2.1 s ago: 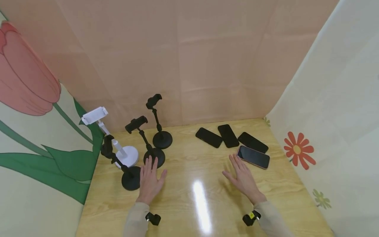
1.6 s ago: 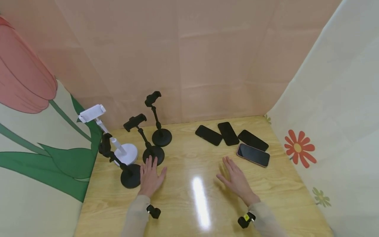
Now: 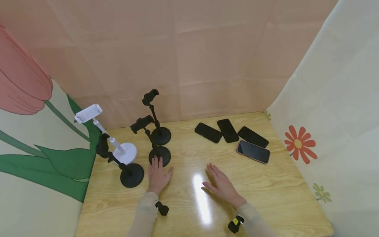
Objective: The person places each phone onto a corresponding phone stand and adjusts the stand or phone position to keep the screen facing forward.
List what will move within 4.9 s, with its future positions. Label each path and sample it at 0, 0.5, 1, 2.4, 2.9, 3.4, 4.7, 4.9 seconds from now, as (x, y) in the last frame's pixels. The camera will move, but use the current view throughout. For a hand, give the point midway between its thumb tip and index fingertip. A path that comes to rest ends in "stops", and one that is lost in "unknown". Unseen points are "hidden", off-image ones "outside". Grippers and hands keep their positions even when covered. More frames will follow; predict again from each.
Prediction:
black phone stand: (153, 142) (167, 144) (181, 144) (207, 141) (213, 139) (219, 139) stops
left hand: (176, 162) (187, 165) (199, 166) (219, 164) (223, 163) (228, 162) (218, 167) (215, 170)
right hand: (216, 175) (213, 174) (212, 172) (222, 166) (227, 165) (232, 164) (250, 160) (257, 158)

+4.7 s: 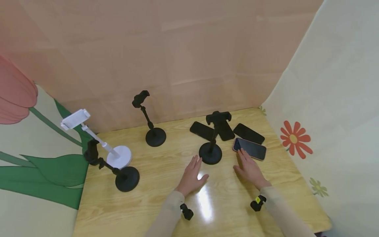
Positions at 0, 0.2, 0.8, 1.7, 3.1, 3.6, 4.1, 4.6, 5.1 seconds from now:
phone in pink case: (249, 149) (249, 149) (248, 148) (247, 150) (230, 156) (213, 166) (202, 177) stops
left hand: (214, 166) (211, 170) (200, 178) (199, 183) (200, 179) (201, 167) (201, 171) (202, 178) (201, 177)
right hand: (246, 158) (253, 156) (266, 151) (267, 155) (250, 157) (233, 164) (221, 172) (219, 174) (220, 171)

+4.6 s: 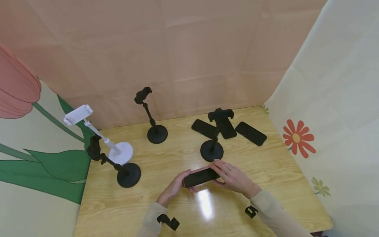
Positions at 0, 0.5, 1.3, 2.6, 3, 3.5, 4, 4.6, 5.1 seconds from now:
phone in pink case: (201, 176) (201, 174) (205, 172) (205, 168) (206, 168) (214, 162) (221, 146) (225, 130) (224, 119)
left hand: (203, 175) (202, 175) (207, 174) (209, 173) (210, 172) (207, 159) (209, 138) (216, 120) (221, 115)
right hand: (221, 172) (222, 169) (223, 159) (220, 157) (221, 155) (229, 150) (234, 133) (238, 118) (237, 106)

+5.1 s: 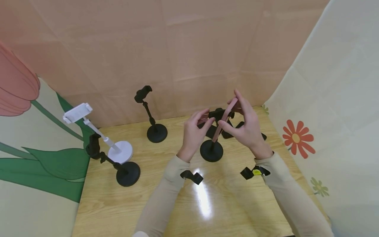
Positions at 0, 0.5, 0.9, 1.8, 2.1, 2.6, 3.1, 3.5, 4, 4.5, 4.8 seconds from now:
right hand: (238, 106) (236, 101) (235, 100) (231, 101) (230, 101) (231, 103) (229, 102) (229, 102) (230, 102) stops

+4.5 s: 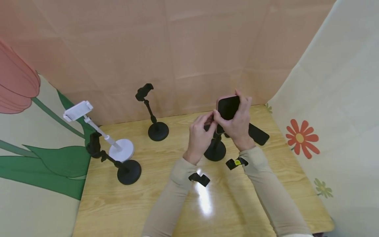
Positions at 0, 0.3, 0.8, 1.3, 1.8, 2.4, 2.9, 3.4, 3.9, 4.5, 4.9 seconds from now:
left hand: (226, 117) (226, 117) (225, 117) (218, 123) (205, 132) (195, 143) (187, 147) (176, 144) (172, 137) (174, 138) (177, 144)
right hand: (236, 100) (235, 101) (235, 100) (238, 110) (235, 129) (228, 144) (223, 154) (218, 164) (216, 168) (216, 168) (213, 169)

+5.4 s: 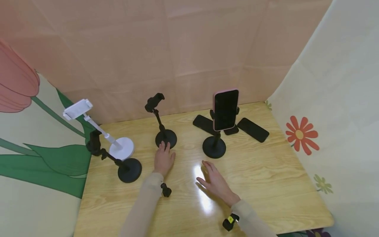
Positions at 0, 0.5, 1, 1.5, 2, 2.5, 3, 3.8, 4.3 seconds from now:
black phone stand: (160, 123) (169, 128) (176, 131) (182, 134) (187, 135) stops
left hand: (182, 148) (188, 153) (194, 158) (198, 160) (201, 163) (201, 162) (197, 160) (195, 158) (194, 158)
right hand: (209, 170) (207, 170) (204, 166) (204, 162) (205, 158) (205, 158) (204, 159) stops

